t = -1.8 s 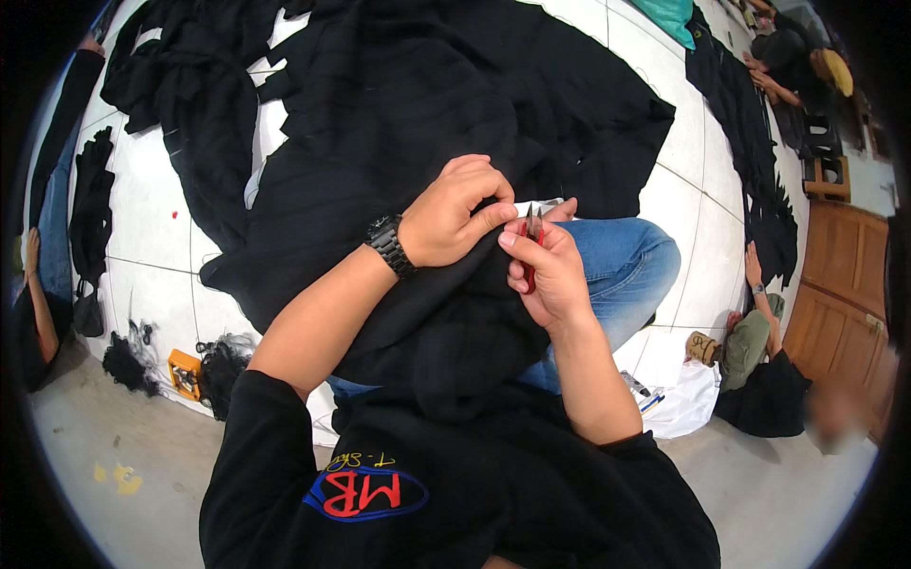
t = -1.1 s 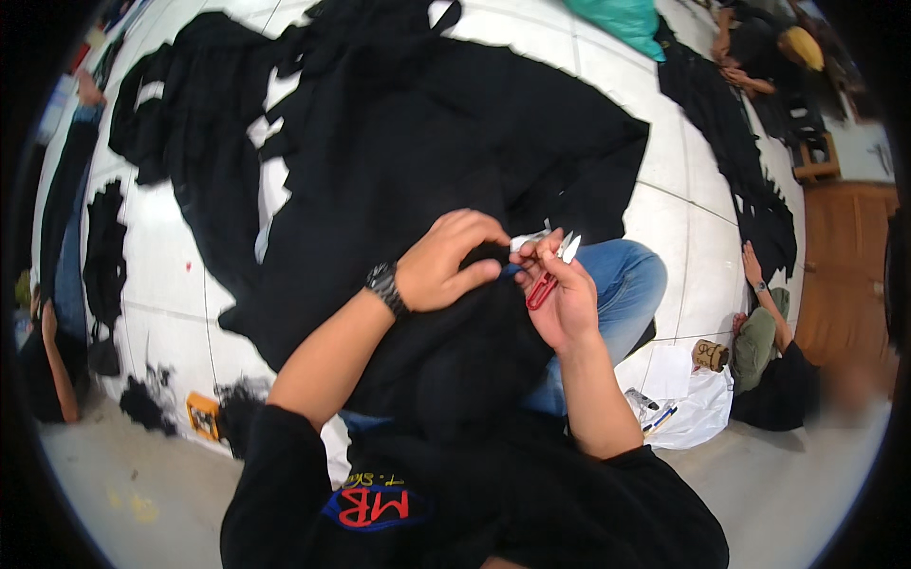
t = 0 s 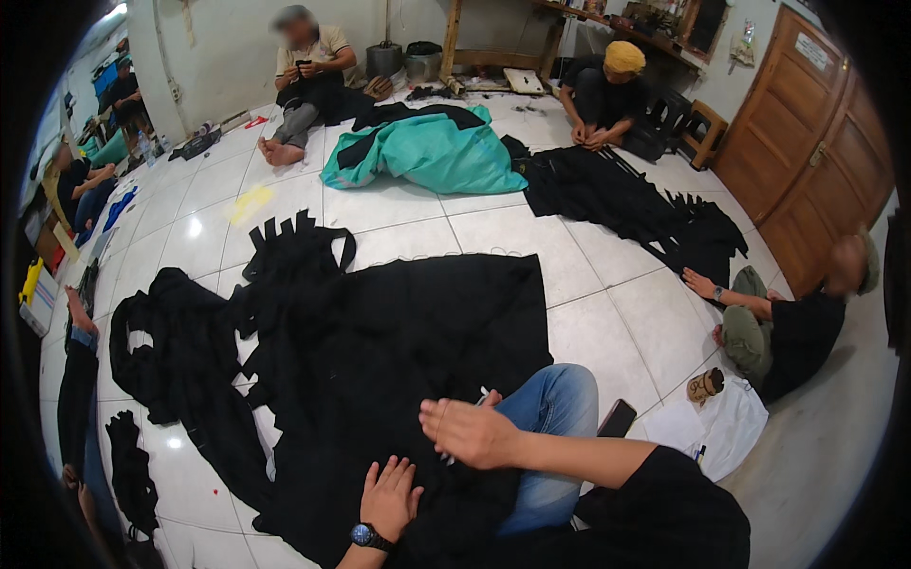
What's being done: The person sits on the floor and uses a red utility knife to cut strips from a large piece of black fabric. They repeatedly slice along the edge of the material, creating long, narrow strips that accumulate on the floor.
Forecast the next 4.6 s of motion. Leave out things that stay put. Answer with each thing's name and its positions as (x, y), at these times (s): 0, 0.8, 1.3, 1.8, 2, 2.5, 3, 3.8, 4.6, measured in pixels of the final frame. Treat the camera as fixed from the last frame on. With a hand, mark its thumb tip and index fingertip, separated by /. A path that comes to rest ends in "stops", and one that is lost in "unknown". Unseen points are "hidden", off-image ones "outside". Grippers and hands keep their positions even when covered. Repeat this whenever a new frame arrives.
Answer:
red thread snips: (448, 455) (473, 464) (485, 464) (497, 464) (454, 459) (509, 438) (561, 391) (515, 411) (513, 423)
left hand: (418, 488)/(411, 468) (419, 490)/(409, 470) (414, 491)/(404, 473) (415, 492)/(404, 473) (412, 491)/(399, 467) (417, 498)/(399, 476) (409, 495)/(395, 472) (384, 509)/(367, 484) (379, 510)/(358, 486)
right hand: (440, 443)/(434, 426) (463, 456)/(467, 443) (421, 452)/(419, 442) (455, 457)/(469, 470) (453, 458)/(449, 445) (477, 418)/(477, 434) (554, 388)/(564, 384) (511, 415)/(523, 407) (509, 421)/(506, 415)

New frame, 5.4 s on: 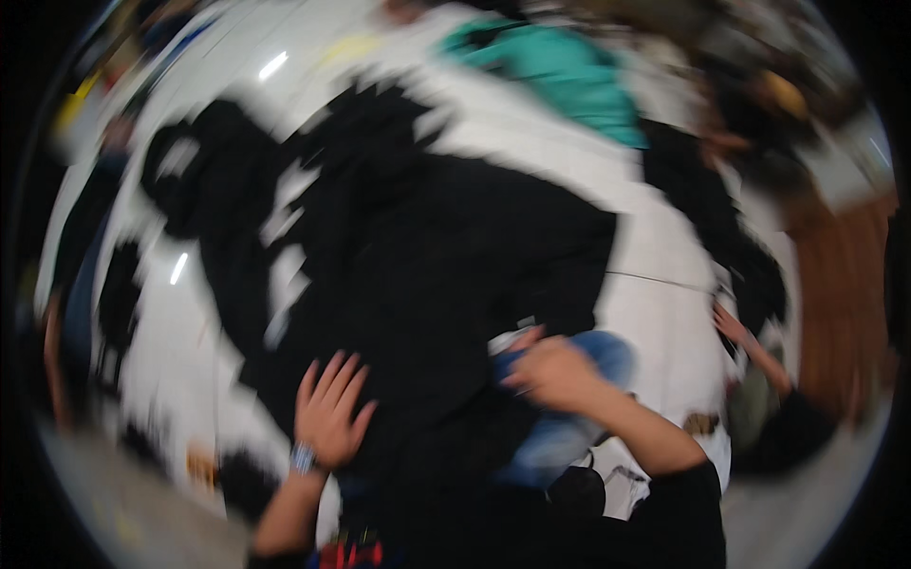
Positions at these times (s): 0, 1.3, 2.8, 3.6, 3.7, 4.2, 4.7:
large slitted black fabric panel: (448, 270) (438, 291) (427, 293) (416, 291) (418, 286) (412, 289) (407, 292)
left hand: (377, 404)/(367, 370) (324, 400)/(307, 414) (318, 389)/(314, 396) (309, 391)/(302, 394) (311, 390)/(303, 393) (320, 393)/(310, 395) (311, 408)/(308, 405)
right hand: (525, 380)/(528, 377) (513, 373)/(534, 372) (489, 370)/(485, 359) (550, 310)/(545, 346) (546, 305)/(550, 339) (548, 297)/(553, 327) (441, 385)/(461, 383)

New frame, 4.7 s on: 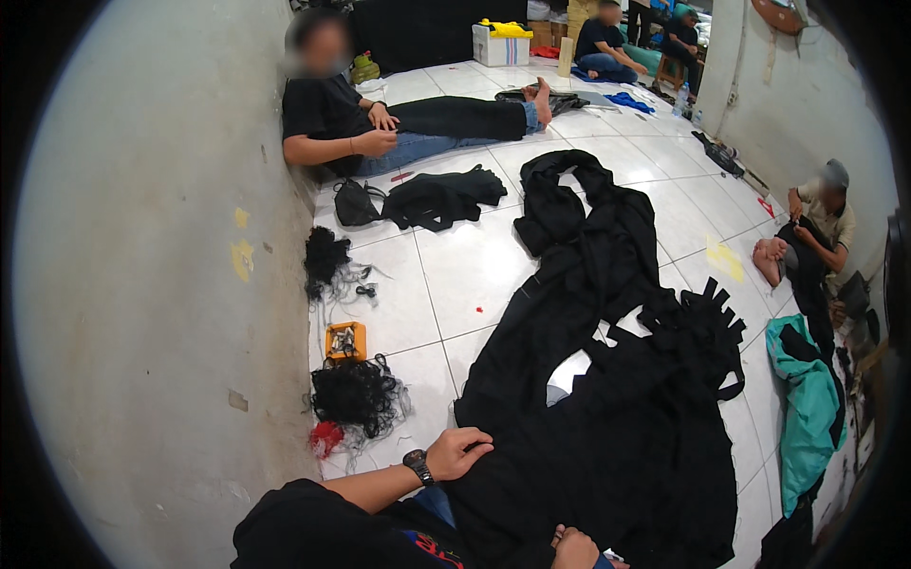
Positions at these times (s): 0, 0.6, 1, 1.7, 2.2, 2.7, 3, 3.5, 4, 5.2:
red thread snips: hidden hidden hidden (633, 560) (582, 541) (624, 547) (642, 548) (653, 552) hidden hidden
large slitted black fabric panel: (619, 467) (621, 466) (622, 469) (586, 462) stops
loose black thread: hidden hidden hidden hidden (594, 487) (321, 335) (290, 360) (312, 378) hidden hidden
left hand: (490, 446)/(489, 441) (520, 436)/(506, 432) (517, 437)/(509, 435) (577, 494)/(586, 472) (577, 495)/(571, 491) (316, 336)/(314, 333) (282, 350)/(282, 347) (285, 346)/(291, 343) (345, 453)/(330, 450) (284, 328)/(278, 325)
right hand: (556, 529)/(562, 541) (562, 536)/(567, 551) (588, 564)/outside (668, 547)/(675, 514) (627, 512)/(591, 485) (606, 527)/(591, 531) (626, 539)/(630, 534) (643, 544)/(643, 540) (648, 558)/(650, 551) (657, 560)/(657, 552)

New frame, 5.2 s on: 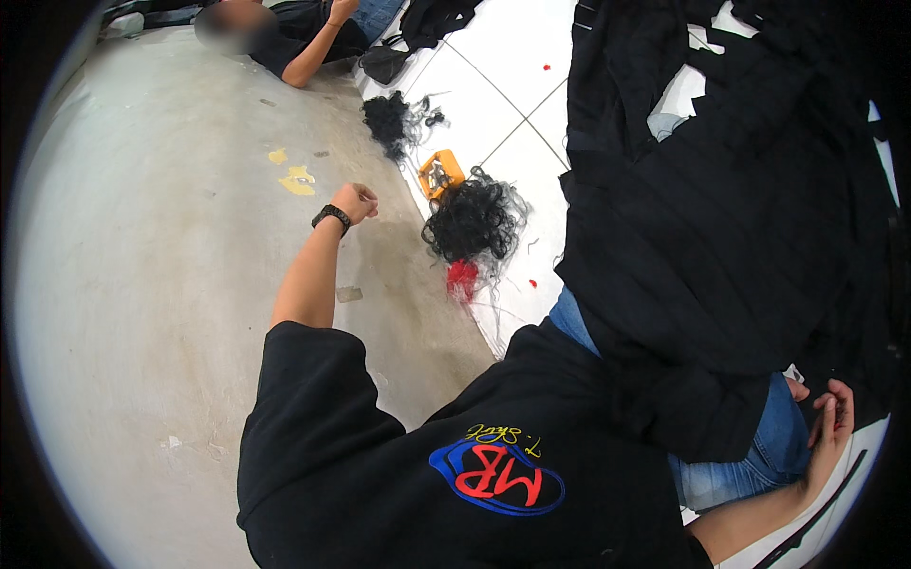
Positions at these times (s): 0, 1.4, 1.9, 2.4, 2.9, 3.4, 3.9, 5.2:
red thread snips: hidden (640, 269) (628, 271) (629, 271) (708, 303) (750, 272) hidden hidden
large slitted black fabric panel: (740, 235) (754, 234) (753, 232) (754, 234) (776, 228) (832, 245) (872, 373) hidden
long black fabric piece: (619, 71) (619, 71) (619, 71) (619, 71) (619, 71) (619, 71) (639, 27) (881, 195)
left hand: (376, 201)/(371, 202) (593, 262)/(622, 218) (588, 268)/(622, 220) (589, 269)/(619, 219) (572, 242)/(606, 207) (608, 338)/(625, 227) (633, 294)/(666, 272) unknown
right hand: (833, 398)/(836, 382) (623, 260)/(635, 260) (609, 261)/(622, 267) (611, 258)/(623, 267) (678, 291)/(699, 279) (746, 265)/(764, 274) unknown

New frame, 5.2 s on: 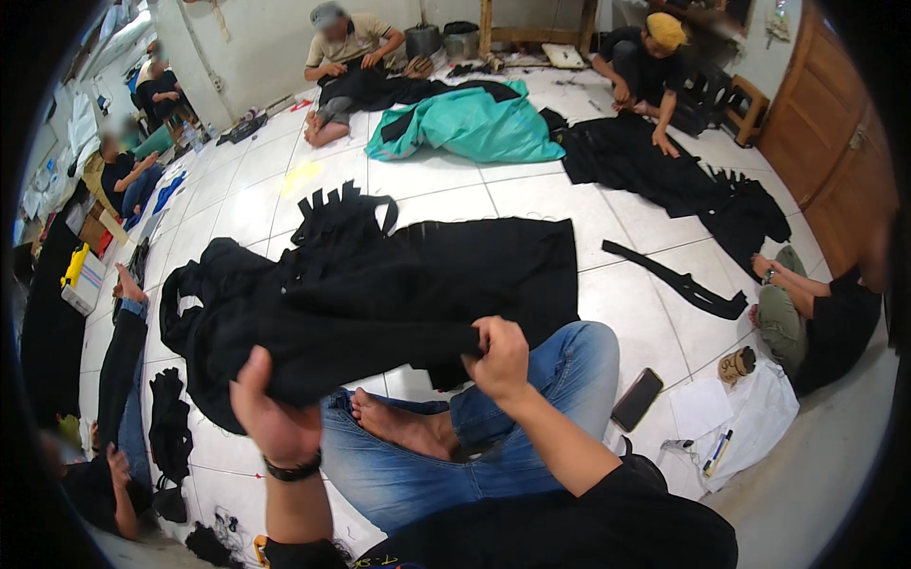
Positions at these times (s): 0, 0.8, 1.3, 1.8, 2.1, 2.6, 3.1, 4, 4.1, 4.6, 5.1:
large slitted black fabric panel: (420, 306) (154, 359) (389, 35) (478, 297) (474, 306) (491, 301) (488, 299) (435, 295) (413, 325) (436, 308) (377, 328)
right hand: (472, 350)/(482, 342) (807, 31)/(816, 62) outside (618, 252)/(637, 253) (627, 387)/(654, 390) (588, 388)/(591, 378) (583, 401)/(585, 394) (580, 402)/(585, 397) (574, 404)/(580, 399) (563, 334)/(574, 327) (492, 323)/(499, 310)

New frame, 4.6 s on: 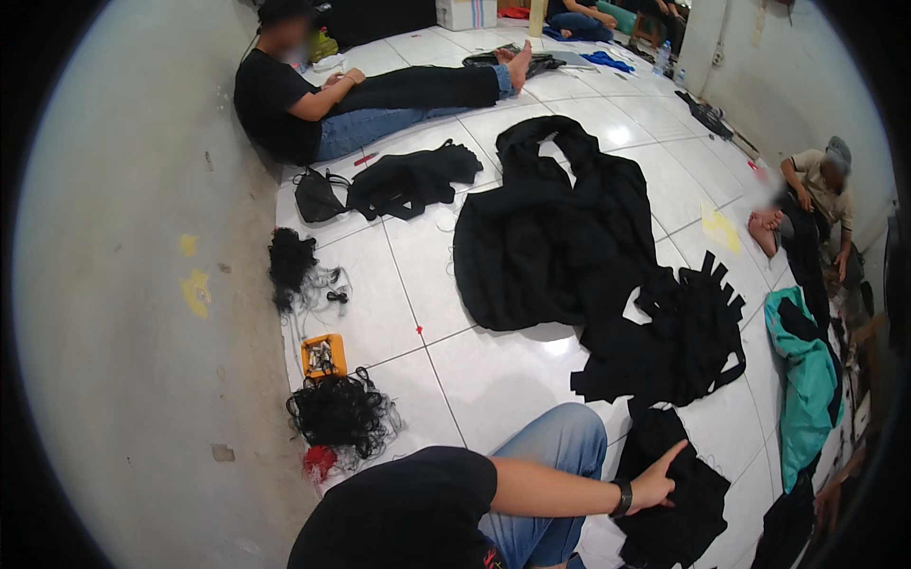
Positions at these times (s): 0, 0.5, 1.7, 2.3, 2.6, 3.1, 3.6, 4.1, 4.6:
red thread snips: hidden hidden hidden hidden hidden (616, 536) (636, 547) outside hidden
large slitted black fabric panel: (676, 491) (689, 513) (667, 511) (690, 560) (688, 557) (701, 533) (641, 487) (656, 521) hidden
left hand: (668, 489)/(686, 442) (711, 476)/(713, 474) (608, 422)/(603, 412) outside outside (721, 447)/(724, 415) (671, 517)/(710, 458) (589, 388)/(628, 318) unknown
right hand: outside (657, 525)/(669, 527) outside outside outside (654, 548)/(642, 535) (664, 551)/(659, 546) outside unknown

